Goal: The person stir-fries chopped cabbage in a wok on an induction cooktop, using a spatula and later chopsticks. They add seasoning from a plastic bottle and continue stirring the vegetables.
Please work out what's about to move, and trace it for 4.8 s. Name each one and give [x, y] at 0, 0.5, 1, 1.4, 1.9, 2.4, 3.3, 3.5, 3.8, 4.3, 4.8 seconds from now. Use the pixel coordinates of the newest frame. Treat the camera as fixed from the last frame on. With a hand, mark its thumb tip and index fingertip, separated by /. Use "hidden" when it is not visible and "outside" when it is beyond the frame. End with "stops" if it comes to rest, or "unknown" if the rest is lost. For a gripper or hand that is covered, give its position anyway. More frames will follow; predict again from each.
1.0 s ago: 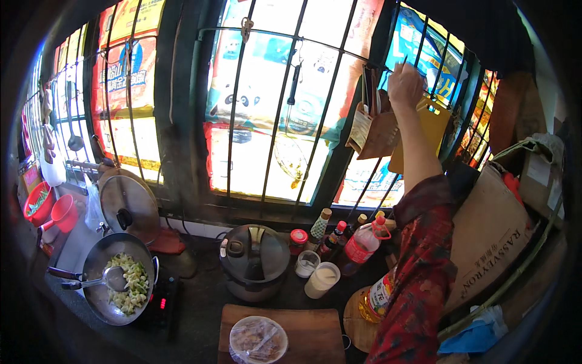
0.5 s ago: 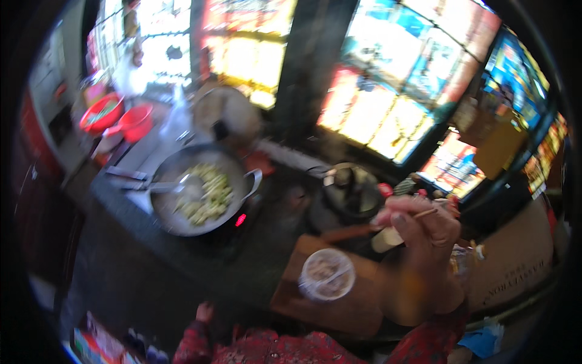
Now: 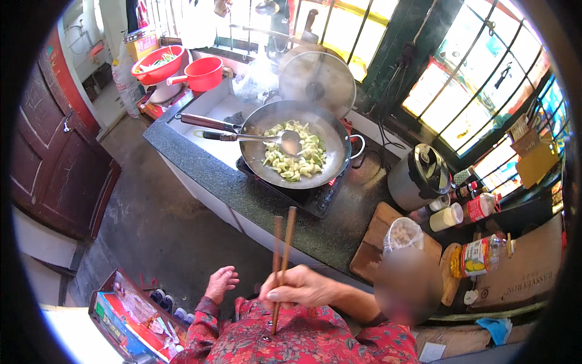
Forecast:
pair of wooden chopsticks: [282, 268] [215, 241] [189, 196] [195, 190] [207, 207] [285, 222] [302, 199] [304, 193] [309, 196] [268, 207] [285, 230]
small piece of cooked cabbage: hidden hidden hidden hidden hidden hidden hidden hidden [299, 165] [236, 192] hidden
left hand: [229, 270]/[234, 267] [197, 210]/[208, 205] [168, 191]/[171, 188] [174, 186]/[184, 186] [173, 186]/[177, 182] [168, 147]/[162, 140] [164, 143]/[155, 142] [164, 143]/[155, 142] unknown
right hand: [269, 287]/[261, 293] [210, 241]/[211, 255] [179, 195]/[176, 181] [191, 189]/[189, 189] [216, 211]/[213, 205] [289, 223]/[297, 215] [306, 191]/[306, 192] [304, 186]/[305, 188] [312, 189]/[313, 189] [308, 217]/[291, 215] [304, 248]/[291, 241]

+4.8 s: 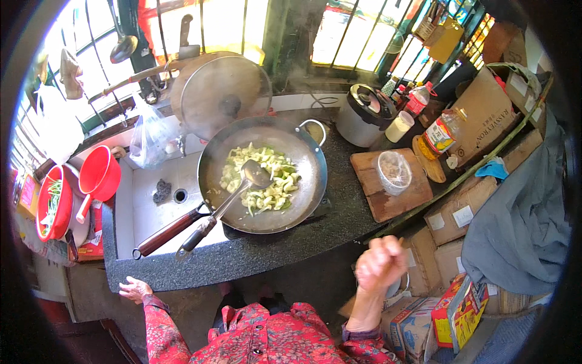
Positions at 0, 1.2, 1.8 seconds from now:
pair of wooden chopsticks: [377, 257] [196, 314] [197, 320]
left hand: [125, 276]/[119, 283] [134, 277]/[124, 282] [182, 308]/[167, 295]
right hand: [400, 253]/[396, 259] [197, 323]/[186, 315] [193, 323]/[190, 315]

